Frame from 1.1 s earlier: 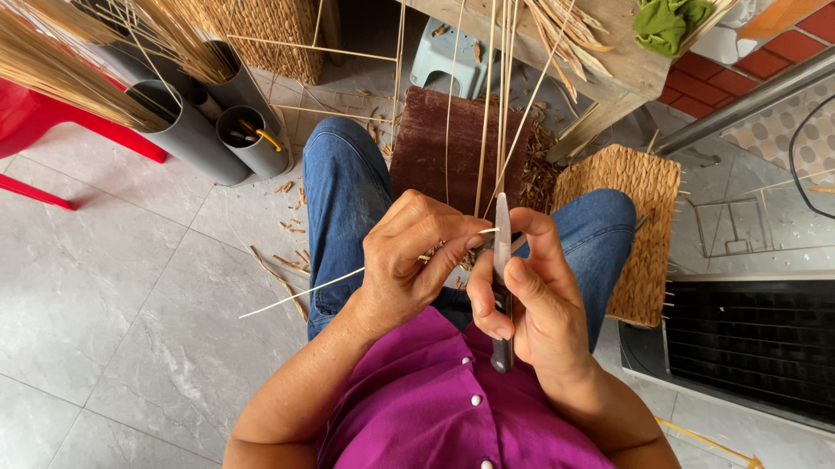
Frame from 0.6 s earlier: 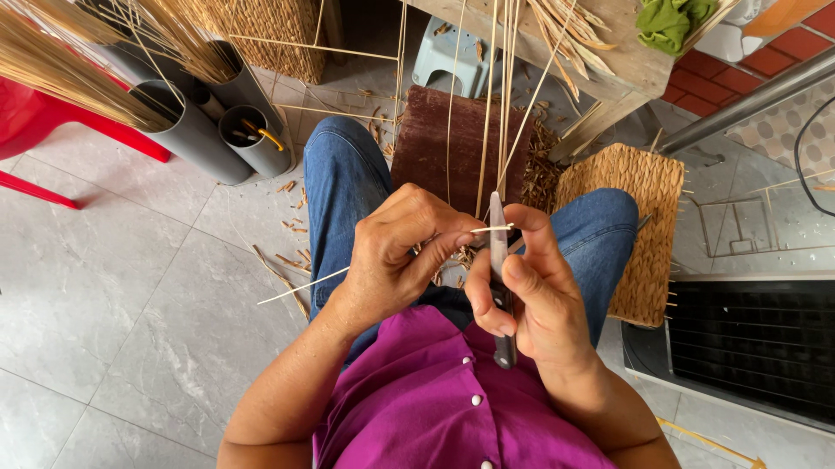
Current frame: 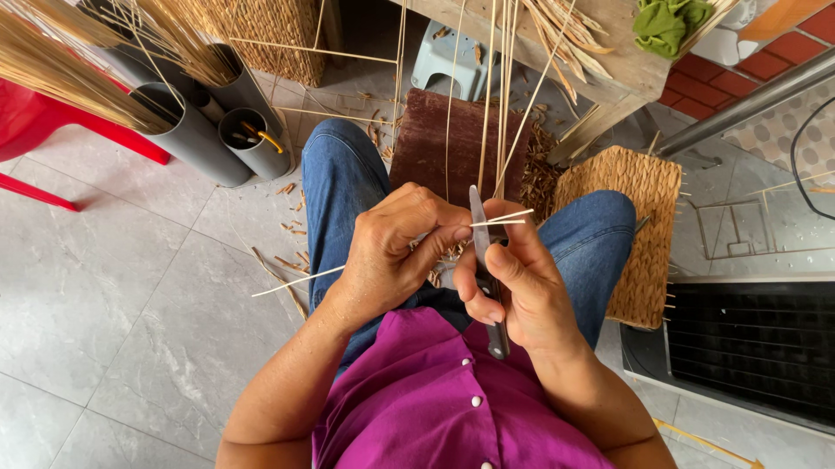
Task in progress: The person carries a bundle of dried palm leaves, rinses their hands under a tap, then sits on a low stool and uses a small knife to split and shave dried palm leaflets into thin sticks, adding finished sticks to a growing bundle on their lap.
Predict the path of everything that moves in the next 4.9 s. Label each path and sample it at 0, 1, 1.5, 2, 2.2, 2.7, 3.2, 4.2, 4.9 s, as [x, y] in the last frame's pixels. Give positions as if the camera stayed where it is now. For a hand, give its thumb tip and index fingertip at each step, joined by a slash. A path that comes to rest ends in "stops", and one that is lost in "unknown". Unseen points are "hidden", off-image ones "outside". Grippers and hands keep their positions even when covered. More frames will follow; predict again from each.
small black-handled knife: [488, 274] [484, 269] [490, 267] [462, 268] [463, 267] [425, 265] [426, 266] [414, 269] [444, 260]
thin pale palm stick: [398, 250] [430, 236] [457, 224] [450, 212] [460, 195] [475, 146] [464, 136] [451, 131] [480, 135]
left hand: [468, 235]/[468, 224] [451, 233]/[451, 222] [444, 237]/[443, 224] [448, 227]/[440, 180] [466, 202]/[453, 192] [496, 143]/[484, 111] [475, 138]/[471, 145] [482, 102]/[475, 102] [470, 144]/[471, 146]
right hand: [500, 248]/[484, 207] [494, 240]/[476, 206] [499, 242]/[481, 204] [463, 232]/[443, 206] [460, 229]/[439, 188] [418, 231]/[397, 216] [415, 228]/[397, 214] [399, 238]/[388, 229] [431, 233]/[419, 226]

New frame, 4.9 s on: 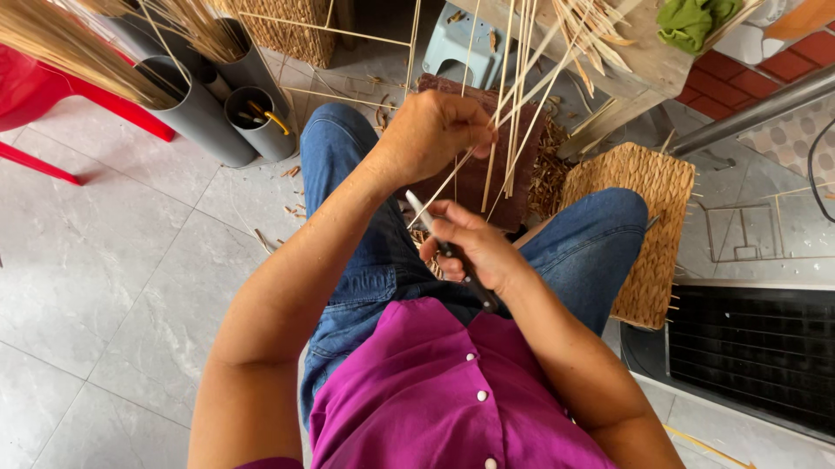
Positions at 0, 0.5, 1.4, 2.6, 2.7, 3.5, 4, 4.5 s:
small black-handled knife: [451, 251] [476, 254] [479, 253] [481, 240] [481, 240] [494, 230] [543, 205] [513, 221]
thin pale palm stick: [496, 124] [455, 80] [467, 89] [445, 44] [430, 29] [422, 140] [415, 235] [435, 229]
left hand: [485, 133]/[486, 135] [461, 82]/[465, 78] [468, 148]/[456, 149] [449, 31]/[453, 23] outside unknown
right hand: [440, 223]/[427, 215] [470, 226]/[461, 221] [479, 225]/[469, 223] [463, 225]/[459, 232] [461, 225]/[458, 232] [479, 208]/[468, 211] [521, 190]/[507, 162] [473, 198]/[470, 193]

